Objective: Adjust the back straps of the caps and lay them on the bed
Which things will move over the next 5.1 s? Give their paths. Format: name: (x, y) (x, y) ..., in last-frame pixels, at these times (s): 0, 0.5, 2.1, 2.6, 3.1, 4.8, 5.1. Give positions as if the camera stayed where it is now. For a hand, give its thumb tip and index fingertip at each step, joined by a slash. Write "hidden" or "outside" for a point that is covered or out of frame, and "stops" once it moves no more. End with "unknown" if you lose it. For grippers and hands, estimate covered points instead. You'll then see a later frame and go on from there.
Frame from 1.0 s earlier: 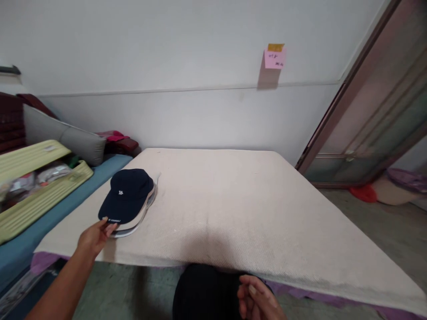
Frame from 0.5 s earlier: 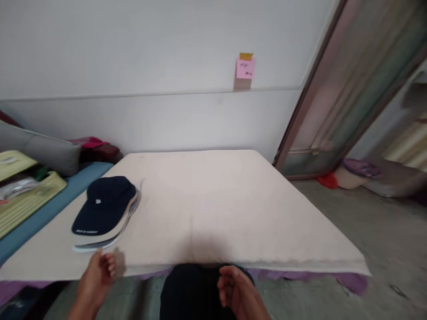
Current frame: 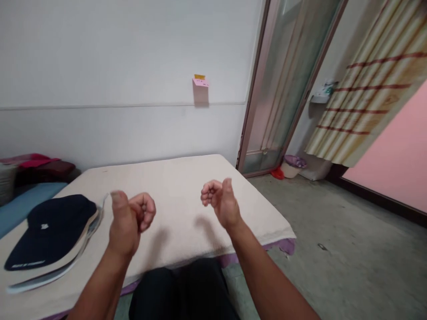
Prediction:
left hand: (117, 190)/(153, 213) (112, 155)/(145, 190) (168, 257)/(173, 263) (167, 258)/(172, 265) (140, 263)/(146, 271) (48, 270)/(54, 267) (32, 264)/(38, 261)
right hand: (229, 177)/(205, 192) (245, 138)/(219, 167) (184, 256)/(183, 264) (185, 252)/(185, 263) (180, 257)/(177, 265) (186, 256)/(183, 259) (186, 256)/(182, 260)

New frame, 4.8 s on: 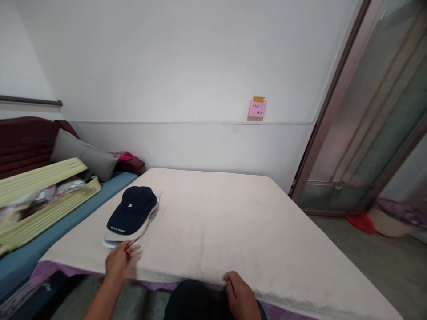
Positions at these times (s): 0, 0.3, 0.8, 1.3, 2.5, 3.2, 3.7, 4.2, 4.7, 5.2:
navy baseball cap: (133, 209) (133, 209) (136, 205) (150, 187) outside outside outside outside outside outside
left hand: (126, 237)/(129, 237) (120, 228)/(122, 228) (127, 220)/(129, 220) (144, 210)/(139, 222) (176, 319)/outside (192, 296)/(193, 309) (194, 305)/(192, 286) outside outside outside
right hand: (229, 282)/(225, 283) (229, 281)/(223, 283) (229, 282)/(223, 283) (228, 282)/(222, 282) outside/(279, 305) outside outside outside outside outside

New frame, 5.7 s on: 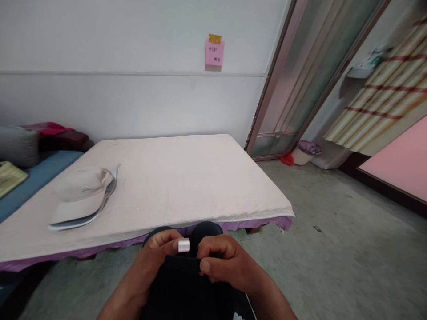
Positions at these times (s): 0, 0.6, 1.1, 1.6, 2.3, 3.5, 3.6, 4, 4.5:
navy baseball cap: (187, 286) (187, 284) (186, 285) (187, 287) (190, 283) (191, 284) (191, 284) (193, 288) (195, 290)
left hand: (188, 239)/(181, 250) (179, 241)/(176, 246) (178, 241)/(177, 246) (182, 242)/(181, 245) (191, 240)/(187, 248) (192, 240)/(186, 239) (191, 244)/(185, 245) (192, 236)/(181, 254) (191, 244)/(176, 265)
right hand: (198, 264)/(203, 275) (210, 244)/(214, 256) (206, 250)/(209, 260) (201, 251)/(201, 258) (197, 246)/(197, 252) (197, 253)/(192, 242) (197, 254)/(192, 244) (199, 256)/(190, 248) (199, 260)/(193, 250)

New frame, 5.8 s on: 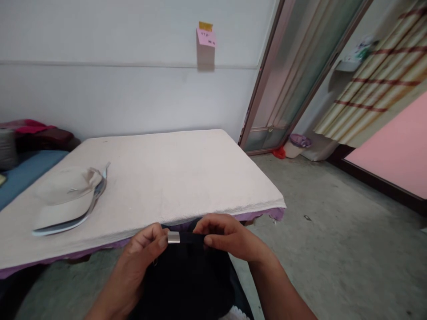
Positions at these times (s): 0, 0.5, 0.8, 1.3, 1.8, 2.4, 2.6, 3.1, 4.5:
navy baseball cap: (187, 280) (189, 284) (185, 293) (191, 294) (192, 292) (192, 289) (191, 285) (190, 285) (172, 264)
left hand: (170, 233)/(155, 252) (178, 244)/(167, 257) (179, 251)/(168, 265) (182, 249)/(168, 263) (178, 234)/(179, 255) (186, 244)/(173, 252) (177, 244)/(166, 255) (171, 250)/(158, 257) (150, 235)/(152, 227)
right hand: (203, 240)/(196, 236) (199, 247)/(193, 238) (183, 272)/(180, 254) (190, 265)/(185, 253) (190, 266)/(184, 254) (190, 262)/(182, 247) (200, 247)/(190, 237) (202, 240)/(196, 233) (196, 217)/(192, 215)

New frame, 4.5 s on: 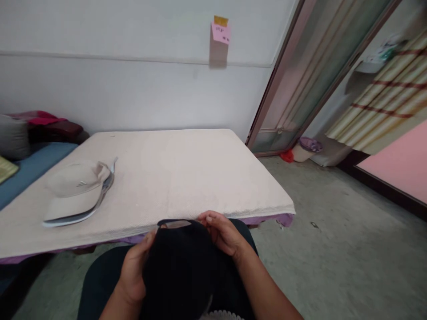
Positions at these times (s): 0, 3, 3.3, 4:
navy baseball cap: (180, 267) (236, 148) stops
left hand: (161, 236)/(162, 228) (188, 197)/(187, 198) (187, 195)/(188, 197) (61, 216)/(64, 216)
right hand: (206, 220)/(202, 218) (251, 163)/(251, 163) (228, 185)/(227, 184) (221, 190)/(221, 189)

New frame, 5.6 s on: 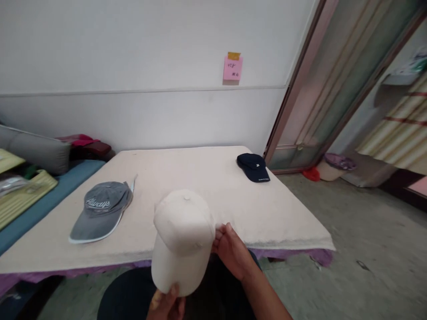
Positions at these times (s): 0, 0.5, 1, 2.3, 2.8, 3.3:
beige baseball cap: (183, 240) (192, 279) (183, 319) outside outside outside
left hand: (181, 283)/(177, 281) (143, 297)/(154, 292) (145, 291)/(151, 280) (184, 301)/(184, 317) (187, 309)/(185, 316) (188, 308)/(186, 311)
right hand: (226, 223)/(211, 227) (219, 274)/(210, 253) (215, 316)/(203, 298) (214, 273)/(201, 278) (207, 290)/(204, 309) (201, 306)/outside

